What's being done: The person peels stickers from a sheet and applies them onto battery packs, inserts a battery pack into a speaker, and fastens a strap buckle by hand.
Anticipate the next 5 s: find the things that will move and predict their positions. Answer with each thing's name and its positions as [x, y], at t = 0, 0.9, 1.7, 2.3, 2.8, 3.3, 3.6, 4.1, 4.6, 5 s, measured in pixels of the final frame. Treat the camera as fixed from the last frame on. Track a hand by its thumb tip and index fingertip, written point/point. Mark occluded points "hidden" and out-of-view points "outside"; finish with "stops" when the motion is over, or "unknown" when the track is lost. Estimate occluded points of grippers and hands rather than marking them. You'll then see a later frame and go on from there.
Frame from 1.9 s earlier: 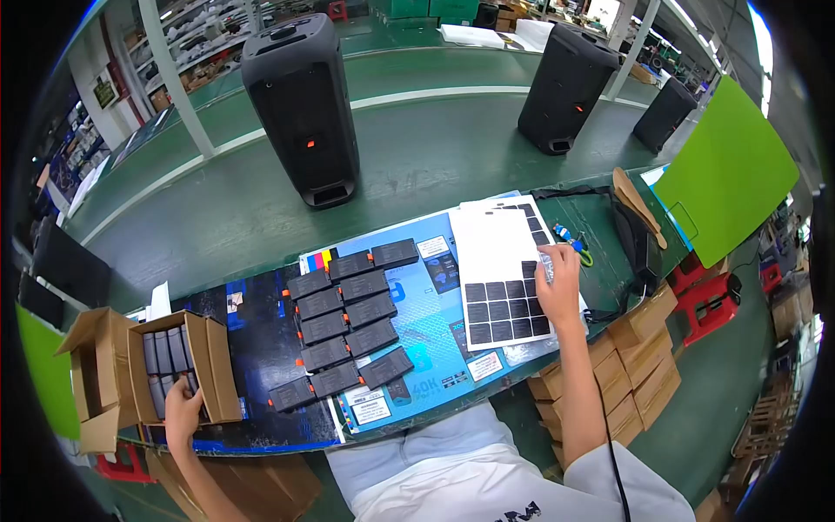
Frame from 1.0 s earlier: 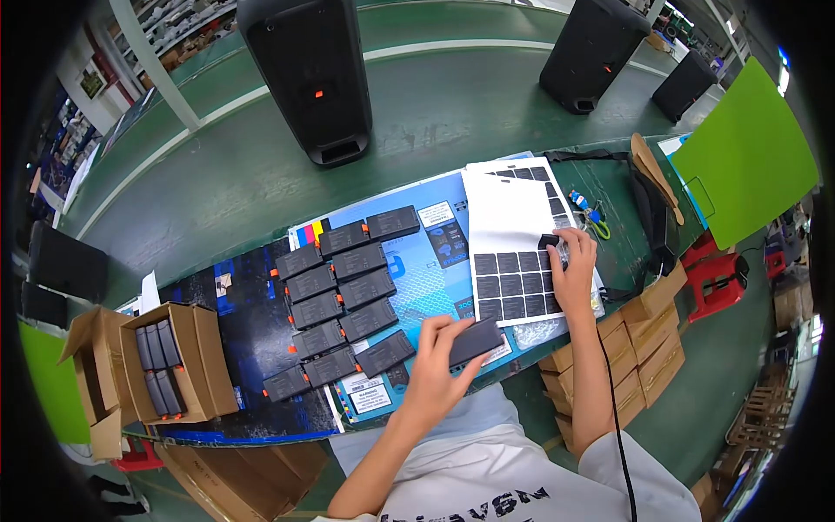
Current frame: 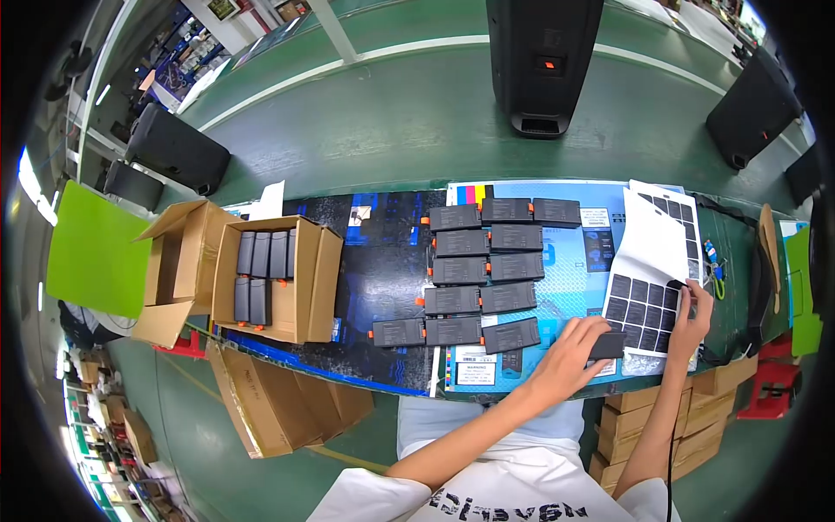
black label sticker: [676, 284] [676, 281] [675, 284] [676, 283] [674, 283] [671, 280] [674, 283] [703, 300] [633, 332] [608, 359]
right hand: [687, 291]/[690, 283] [684, 291]/[689, 274] [683, 293]/[688, 280] [681, 295]/[688, 281] [681, 297]/[684, 281] [679, 296]/[683, 276] [681, 295]/[687, 279] [706, 301]/[714, 294] [643, 339]/[648, 331] [619, 356]/[628, 325]

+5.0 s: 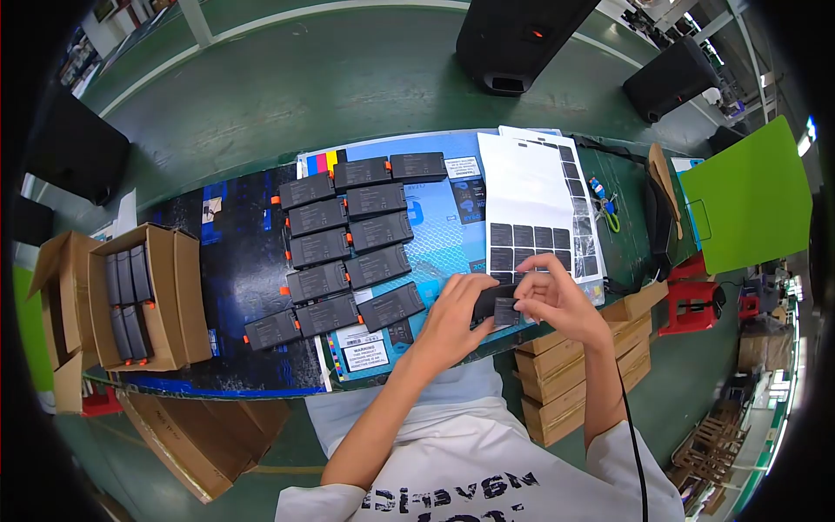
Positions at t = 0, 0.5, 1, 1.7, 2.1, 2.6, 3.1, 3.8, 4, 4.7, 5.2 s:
black battery pack with orange tab: [491, 304] [489, 302] [488, 301] [487, 302] [483, 304] [457, 348] [464, 200] [436, 191] stops
black battery pack with orange tab: [136, 331] [136, 331] [136, 331] [136, 331] [136, 331] [136, 331] [136, 331] [137, 321] [129, 323] [415, 365] [433, 351]
black label sticker: [508, 311] [501, 301] [498, 300] [495, 299] [493, 299] [472, 338] [475, 201] [448, 190] stops
left hand: [492, 321]/[495, 284] [495, 319]/[494, 282] [494, 319]/[494, 282] [495, 319]/[494, 283] [494, 318]/[493, 284] [463, 365]/[449, 332] [170, 359]/[160, 348] [149, 334]/[125, 330] [132, 324]/[122, 316] [403, 353]/[414, 351] [428, 335]/[430, 334]

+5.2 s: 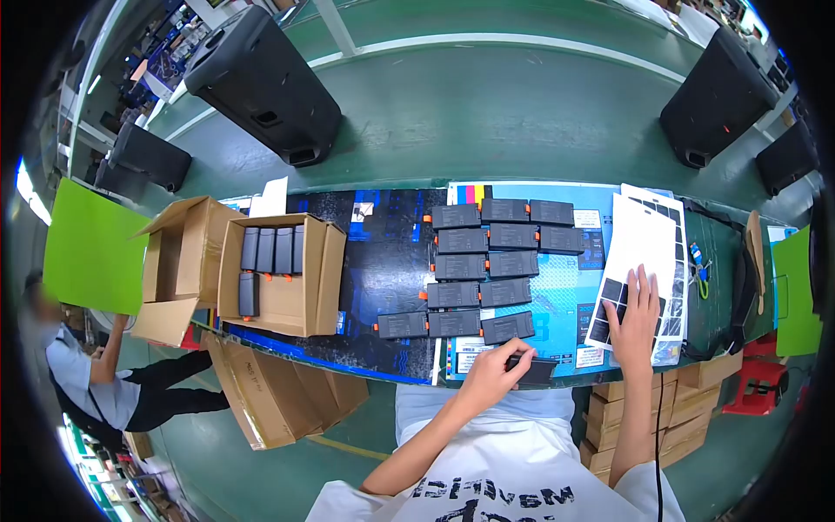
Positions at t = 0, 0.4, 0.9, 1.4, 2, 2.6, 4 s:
black label sticker: hidden hidden hidden hidden hidden [631, 302] [640, 284]
right hand: [611, 303]/[634, 271] [616, 298]/[640, 273] [616, 295]/[641, 269] [614, 296]/[641, 272] [619, 289]/[638, 271] [620, 289]/[635, 273] [648, 291]/[650, 276]

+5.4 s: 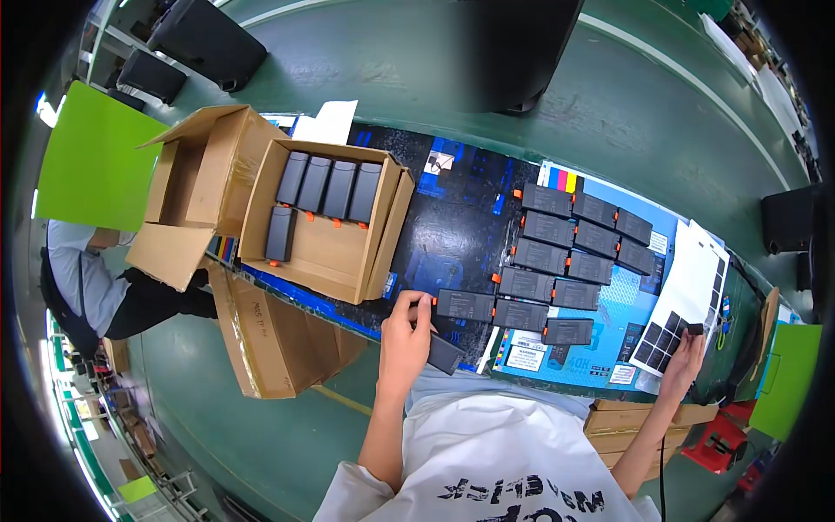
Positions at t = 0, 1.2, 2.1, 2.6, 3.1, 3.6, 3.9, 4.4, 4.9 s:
black battery pack with orange tab: [437, 350] [582, 161] [634, 146] [635, 150] [639, 133] [625, 169] [598, 232] [599, 319] [604, 333]
black battery pack with orange tab: [465, 305] [559, 66] [609, 67] [631, 77] [649, 72] [694, 96] stops
black label sticker: [695, 329] [698, 341] [695, 342] [694, 338] [694, 339] [698, 336] [696, 327] [628, 330] [612, 336]
left hand: [428, 299]/[426, 300] [535, 106]/[538, 110] [591, 104]/[593, 107] [595, 111]/[597, 115] [601, 92]/[603, 90] [613, 153]/[610, 130] [594, 233]/[590, 209] [585, 311]/[594, 292] [591, 324]/[599, 308]
right hand: [698, 342]/[697, 330] [697, 352]/[701, 341] [695, 352]/[698, 341] [696, 348]/[699, 339] [696, 349]/[699, 338] [700, 346]/[704, 339] [702, 337]/[705, 330] [639, 335]/[649, 316] [622, 341]/[636, 314]

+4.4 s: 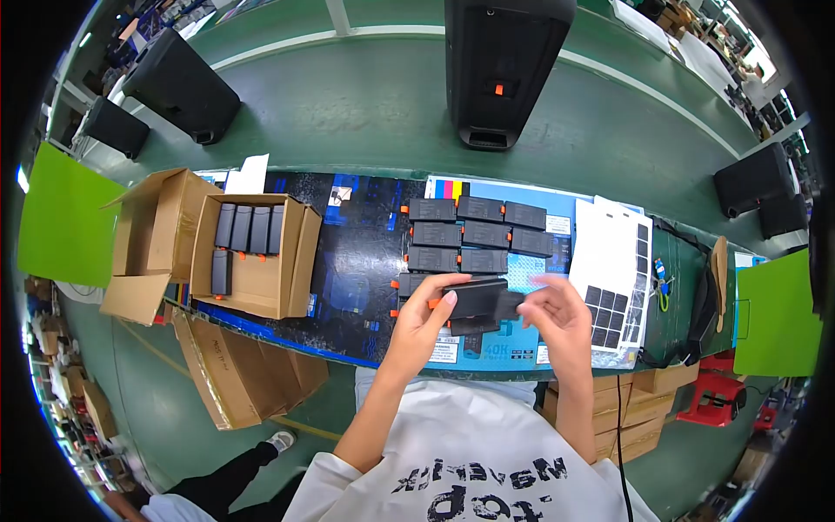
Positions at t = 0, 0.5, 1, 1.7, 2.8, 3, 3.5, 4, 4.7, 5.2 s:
black battery pack with orange tab: [475, 299] [483, 311] [481, 313] [481, 315] [496, 317] [541, 281] [543, 259] [538, 262] stops
black label sticker: [510, 305] [493, 313] [490, 313] [490, 315] [507, 316] [549, 283] [551, 261] [546, 262] stops
left hand: [456, 294]/[466, 277] [464, 304]/[474, 290] [464, 310]/[473, 294] [466, 315]/[472, 297] [473, 328]/[474, 302] [429, 309]/[435, 298] [364, 298]/[371, 299] [352, 297]/[360, 298] [331, 301]/[340, 302] [349, 308]/[356, 308]
right hand: [523, 308]/[531, 289] [504, 316]/[515, 289] [499, 317]/[510, 292] [499, 320]/[509, 297] [508, 319]/[515, 300] [547, 284]/[550, 278] [552, 266]/[562, 261] [545, 266]/[558, 259] [554, 272]/[555, 277] [557, 272]/[557, 278]

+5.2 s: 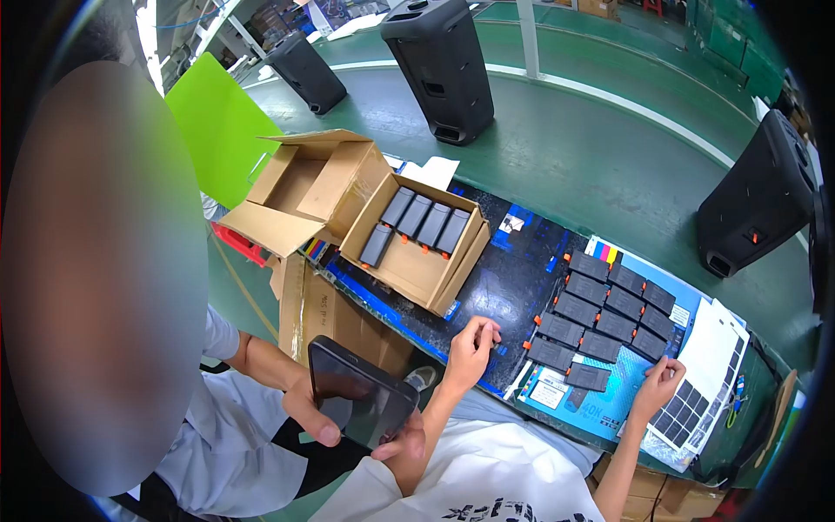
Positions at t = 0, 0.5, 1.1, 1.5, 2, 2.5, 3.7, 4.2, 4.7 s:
left hand: [491, 324]/[495, 327] [491, 325]/[496, 328] [493, 325]/[498, 328] [497, 350]/[508, 318] [493, 317]/[519, 303] [549, 369]/[540, 298] [468, 353]/[464, 343] [513, 310]/[514, 311] [567, 249]/[559, 250]

